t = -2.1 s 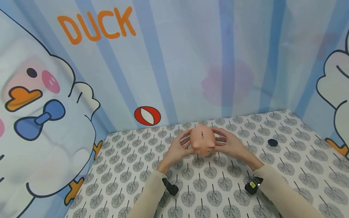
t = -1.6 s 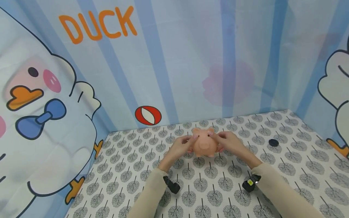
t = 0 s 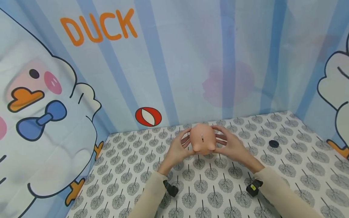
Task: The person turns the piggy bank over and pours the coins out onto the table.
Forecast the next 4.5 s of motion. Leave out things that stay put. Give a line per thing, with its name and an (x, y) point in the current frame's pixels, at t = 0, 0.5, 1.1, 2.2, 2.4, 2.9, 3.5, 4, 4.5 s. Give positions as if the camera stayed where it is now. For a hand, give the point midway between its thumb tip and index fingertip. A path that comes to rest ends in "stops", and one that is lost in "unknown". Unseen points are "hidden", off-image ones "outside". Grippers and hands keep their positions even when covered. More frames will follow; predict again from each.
pink piggy bank: (203, 139) (203, 141) (206, 145) (205, 140) (204, 139) (206, 145) (207, 147) (207, 144) (205, 143)

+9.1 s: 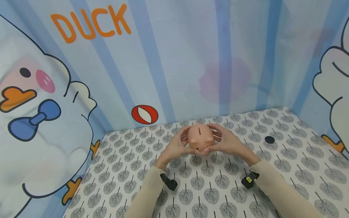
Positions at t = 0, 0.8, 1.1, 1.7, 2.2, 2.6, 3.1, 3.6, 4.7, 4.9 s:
pink piggy bank: (200, 139) (199, 139) (201, 139) (200, 140) (200, 139) (201, 139) (200, 144) (200, 143) (207, 137) (211, 135)
left hand: (193, 136) (192, 136) (193, 132) (193, 136) (194, 137) (192, 132) (192, 136) (191, 136) (199, 132) (203, 131)
right hand: (203, 134) (201, 135) (202, 131) (202, 134) (203, 135) (203, 131) (203, 136) (202, 134) (210, 131) (213, 130)

